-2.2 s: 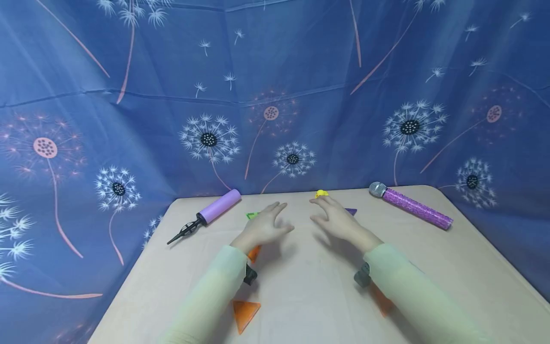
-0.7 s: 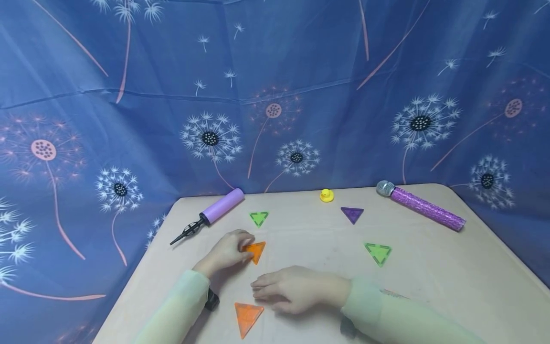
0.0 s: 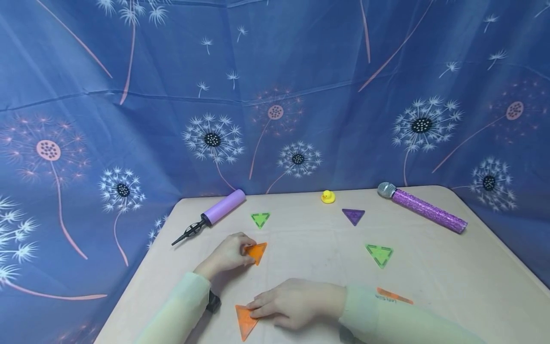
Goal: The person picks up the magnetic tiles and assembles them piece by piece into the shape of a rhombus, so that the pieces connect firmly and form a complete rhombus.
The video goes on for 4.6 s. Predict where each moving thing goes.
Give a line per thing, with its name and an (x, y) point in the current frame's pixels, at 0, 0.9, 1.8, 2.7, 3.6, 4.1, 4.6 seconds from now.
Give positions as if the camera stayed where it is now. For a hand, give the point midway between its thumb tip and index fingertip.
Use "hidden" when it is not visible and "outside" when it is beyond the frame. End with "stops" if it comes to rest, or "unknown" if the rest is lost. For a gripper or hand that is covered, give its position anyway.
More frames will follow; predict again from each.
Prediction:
orange triangular magnetic tile: (258, 251) (258, 251) (260, 251) (280, 244) (293, 240) stops
orange triangular magnetic tile: (247, 319) (298, 271) (310, 254) (308, 252) (302, 248) stops
left hand: (260, 255) (262, 256) (263, 257) (280, 244) (291, 242) (298, 243) (302, 243)
right hand: (266, 323) (315, 276) (326, 264) (316, 253) (311, 249) stops

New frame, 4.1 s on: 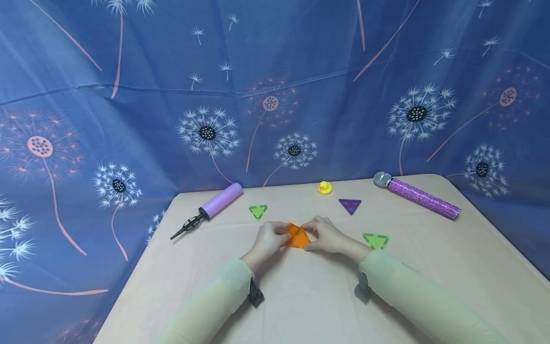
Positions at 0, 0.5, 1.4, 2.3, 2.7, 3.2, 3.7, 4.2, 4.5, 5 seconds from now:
orange triangular magnetic tile: (292, 231) (294, 231) (294, 228) (297, 222) stops
green triangular magnetic tile: (258, 211) (258, 211) (259, 211) (259, 212) (261, 225) (264, 232) (264, 233) (276, 237) (279, 237) (287, 236)
left hand: (296, 234) (299, 235) (259, 214) (260, 220) (263, 236) (266, 236) (269, 238) (273, 237) (278, 239) (286, 236)

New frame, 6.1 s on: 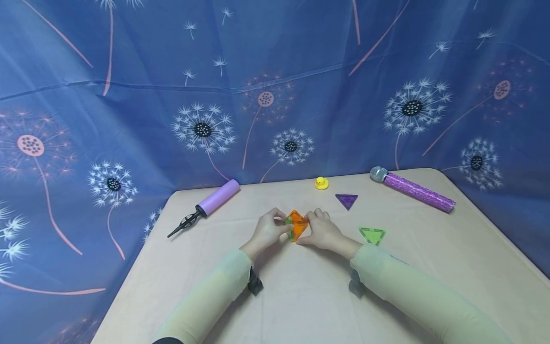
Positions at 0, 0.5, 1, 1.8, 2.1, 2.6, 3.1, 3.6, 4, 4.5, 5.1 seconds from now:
orange triangular magnetic tile: (296, 218) (297, 221) (289, 223) (276, 225) (276, 226) (274, 225) stops
orange triangular magnetic tile: (298, 230) (298, 231) (289, 233) (277, 234) (277, 234) (274, 235) stops
orange triangular magnetic tile: hidden hidden hidden (382, 285) (382, 285) (382, 285) (382, 285) (382, 285) (382, 285) (386, 285) (377, 276)
green triangular magnetic tile: (289, 227) (290, 227) (281, 228) (268, 229) (268, 229) (266, 231) (263, 232) stops
green triangular magnetic tile: (372, 235) (372, 235) (372, 235) (372, 235) (367, 234) (360, 233) (326, 228) (311, 226) stops
left hand: (295, 225) (297, 223) (290, 229) (276, 232) (278, 232) (274, 233) (270, 233) (270, 234) (275, 221) (317, 245) (318, 251)
right hand: (307, 233) (306, 234) (312, 232) (342, 233) (366, 244) (356, 248) (325, 244) (310, 243) (320, 242) (369, 267) (377, 274)

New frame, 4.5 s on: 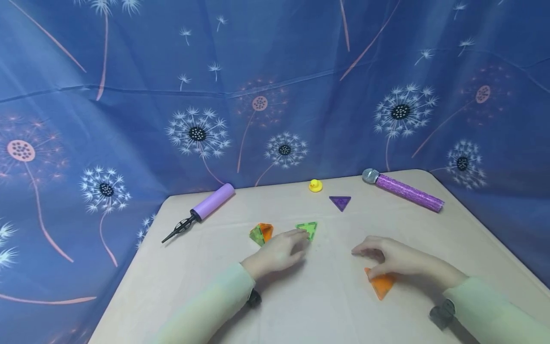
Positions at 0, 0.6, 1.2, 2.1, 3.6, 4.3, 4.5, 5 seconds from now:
orange triangular magnetic tile: (381, 282) (372, 273) (350, 246) (329, 224) (304, 222) stops
left hand: (313, 245) (314, 252) (310, 258) unknown
right hand: (364, 266) (372, 272) (350, 247) (336, 221) (311, 222) (308, 226) (309, 227) (326, 215)

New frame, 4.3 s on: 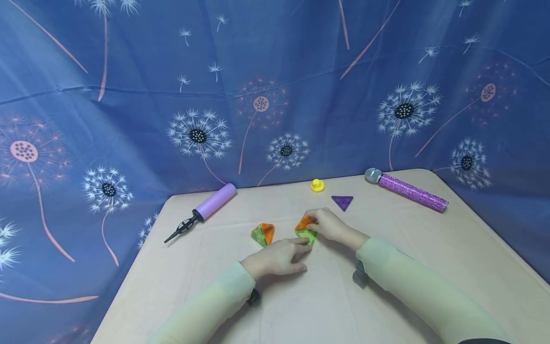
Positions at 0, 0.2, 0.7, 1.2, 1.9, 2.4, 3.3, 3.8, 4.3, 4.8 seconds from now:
purple triangular magnetic tile: (343, 202) (343, 202) (343, 202) (342, 200) (344, 215) (346, 231) (346, 234) (343, 234) (327, 238) (321, 240)
right hand: (311, 227) (312, 228) (329, 216) (340, 210) (343, 226) (346, 246) (355, 234) (352, 235) (339, 238) (333, 242)

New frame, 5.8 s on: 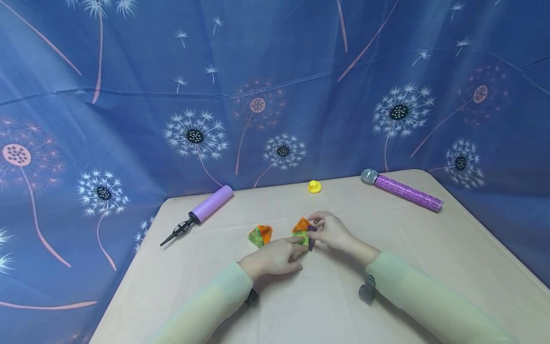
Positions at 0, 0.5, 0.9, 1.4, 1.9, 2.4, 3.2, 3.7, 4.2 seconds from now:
orange triangular magnetic tile: (265, 230) (265, 230) (265, 230) (264, 231) (281, 228) (290, 226) stops
orange triangular magnetic tile: (266, 238) (266, 238) (266, 241) (265, 241) (283, 238) (292, 235) stops
green triangular magnetic tile: (256, 237) (256, 237) (258, 240) (257, 238) (277, 236) (288, 234) stops
purple triangular magnetic tile: (311, 236) (311, 236) (312, 236) (311, 234) (313, 229) (309, 229) (305, 230) stops
left hand: (311, 259) (307, 253) (273, 222) (263, 239) (281, 237) (290, 234) stops

